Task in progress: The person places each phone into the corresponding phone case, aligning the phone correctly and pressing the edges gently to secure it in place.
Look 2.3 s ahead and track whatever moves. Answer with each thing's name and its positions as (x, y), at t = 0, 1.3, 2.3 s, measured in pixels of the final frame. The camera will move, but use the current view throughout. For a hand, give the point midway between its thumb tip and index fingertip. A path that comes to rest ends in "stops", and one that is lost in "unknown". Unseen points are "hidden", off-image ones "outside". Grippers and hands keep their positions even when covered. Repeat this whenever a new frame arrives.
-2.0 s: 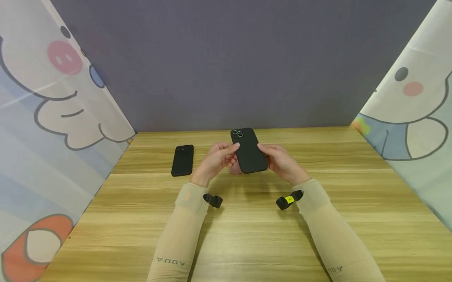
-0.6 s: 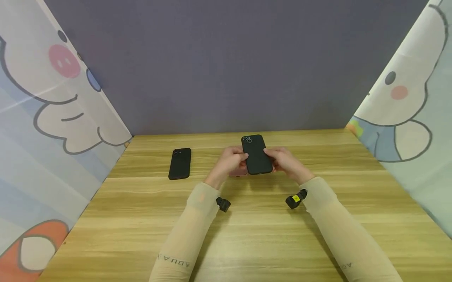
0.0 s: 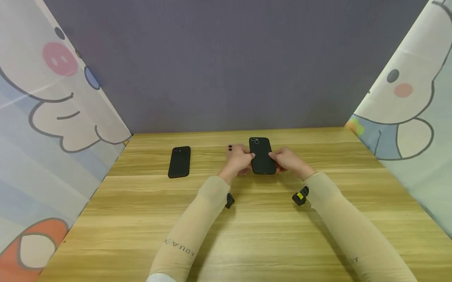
left hand: (254, 158) (258, 165) (263, 161)

